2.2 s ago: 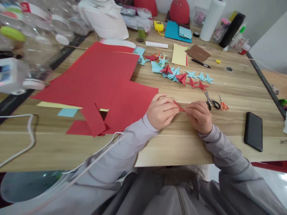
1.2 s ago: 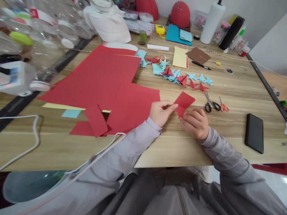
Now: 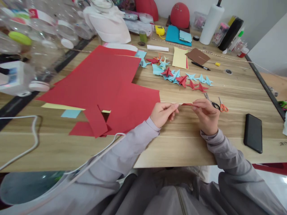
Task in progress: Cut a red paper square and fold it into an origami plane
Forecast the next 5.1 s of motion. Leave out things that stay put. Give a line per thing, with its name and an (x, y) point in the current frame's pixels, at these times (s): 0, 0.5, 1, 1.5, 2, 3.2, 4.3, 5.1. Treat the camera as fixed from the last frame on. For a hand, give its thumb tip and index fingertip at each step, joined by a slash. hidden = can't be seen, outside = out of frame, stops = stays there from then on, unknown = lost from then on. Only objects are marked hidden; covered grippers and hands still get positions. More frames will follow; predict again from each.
small red paper square: (188, 105) (183, 105) (183, 107) (182, 107) (182, 108) (182, 107) (182, 108) (177, 104)
left hand: (182, 104)/(179, 112) (183, 109)/(179, 108) (189, 113)/(186, 115) (189, 114)/(185, 116) (188, 111)/(185, 116) (190, 114)/(186, 120) (186, 114)/(183, 121) (184, 108)/(181, 116)
right hand: (192, 108)/(192, 107) (183, 117)/(184, 117) (186, 108)/(190, 113) (183, 113)/(186, 110) (183, 112)/(187, 114) (184, 112)/(188, 114) (184, 111)/(192, 116) (198, 99)/(191, 110)

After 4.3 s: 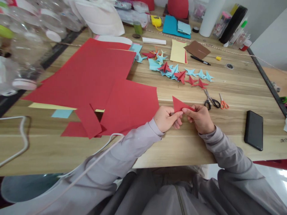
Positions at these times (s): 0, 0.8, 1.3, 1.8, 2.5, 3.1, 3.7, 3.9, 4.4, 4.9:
small red paper square: (180, 106) (176, 101) (174, 107) (175, 105) (181, 103) (183, 104) (179, 100) (178, 98) (176, 107) (176, 114)
left hand: (185, 112)/(182, 119) (183, 106)/(179, 114) (186, 112)/(183, 115) (187, 111)/(178, 120) (187, 113)/(182, 114) (186, 109)/(177, 114) (179, 101)/(171, 107) (181, 103)/(174, 108) (175, 110)/(170, 113) (179, 109)/(177, 109)
right hand: (183, 109)/(191, 114) (198, 97)/(190, 107) (181, 110)/(186, 115) (184, 108)/(187, 114) (182, 112)/(182, 114) (181, 114)/(183, 116) (180, 114)/(184, 118) (180, 113)/(183, 116) (187, 108)/(190, 108) (181, 113)/(183, 115)

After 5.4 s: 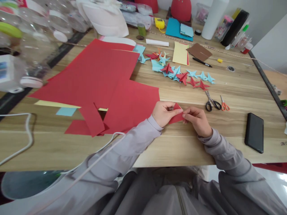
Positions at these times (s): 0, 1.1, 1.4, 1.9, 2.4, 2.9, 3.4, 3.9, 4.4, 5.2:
small red paper square: (177, 115) (184, 118) (184, 121) (190, 113) (189, 113) (186, 119) (188, 116) (187, 114) (186, 115) (182, 119)
left hand: (184, 111)/(181, 113) (182, 111)/(181, 112) (185, 114)/(185, 117) (182, 113)/(182, 116) (179, 108)/(180, 111) (185, 115)/(183, 119) (186, 113)/(179, 118) (186, 108)/(173, 116) (184, 111)/(181, 113) (183, 113)/(182, 114)
right hand: (181, 115)/(184, 118) (185, 110)/(187, 114) (184, 111)/(186, 115) (192, 104)/(193, 108) (192, 104)/(194, 108) (183, 111)/(186, 116) (188, 106)/(191, 115) (190, 105)/(191, 113) (188, 106)/(187, 112) (184, 111)/(185, 114)

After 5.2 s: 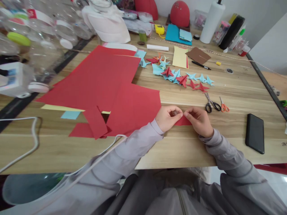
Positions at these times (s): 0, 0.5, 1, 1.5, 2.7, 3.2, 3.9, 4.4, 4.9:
small red paper square: (183, 121) (187, 115) (188, 114) (188, 116) (186, 116) (185, 113) (185, 117) (186, 113) (187, 113)
right hand: (184, 113)/(185, 116) (190, 107)/(192, 110) (191, 106)/(192, 109) (189, 108)/(191, 111) (192, 105)/(189, 112) (187, 109)/(187, 111) (189, 107)/(190, 107) (183, 113)/(182, 115) (183, 114)/(190, 119)

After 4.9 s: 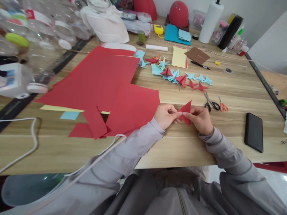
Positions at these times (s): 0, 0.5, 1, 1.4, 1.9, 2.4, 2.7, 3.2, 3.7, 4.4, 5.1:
small red paper square: (186, 112) (189, 117) (189, 117) (187, 111) (185, 109) (181, 102) (182, 101) (182, 101) (181, 101) (180, 106) (181, 106)
left hand: (187, 113)/(178, 115) (191, 118)/(180, 120) (190, 117)/(180, 120) (188, 113)/(180, 117) (187, 110)/(178, 116) (182, 102)/(178, 112) (182, 103)/(180, 110) (183, 105)/(180, 111) (183, 106)/(177, 103) (186, 109)/(180, 104) (185, 110)/(182, 101)
right hand: (182, 113)/(189, 118) (181, 115)/(184, 116) (196, 101)/(193, 108) (183, 111)/(185, 117) (190, 104)/(191, 115) (185, 108)/(185, 115) (187, 107)/(187, 113) (190, 105)/(186, 108) (189, 109)/(184, 105) (186, 112)/(182, 113) (185, 111)/(185, 115)

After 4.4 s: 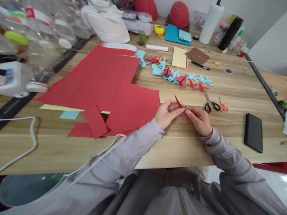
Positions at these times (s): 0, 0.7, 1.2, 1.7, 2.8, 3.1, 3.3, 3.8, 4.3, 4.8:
small red paper square: (180, 106) (182, 106) (182, 108) (186, 115) (186, 114) (185, 112) (186, 112) (185, 111) (186, 114) (187, 119)
left hand: (186, 109)/(180, 105) (185, 110)/(183, 102) (186, 111)/(183, 104) (189, 120)/(188, 110) (187, 117)/(189, 109) (186, 118)/(187, 107) (186, 119)/(187, 106) (184, 109)/(183, 104) (184, 105)/(185, 108) (190, 115)/(190, 111)
right hand: (186, 112)/(182, 113) (185, 111)/(185, 116) (185, 111)/(185, 116) (187, 110)/(187, 116) (188, 109)/(187, 113) (189, 111)/(187, 111) (188, 113)/(187, 111) (191, 110)/(189, 111) (186, 115)/(183, 114) (185, 115)/(184, 113)

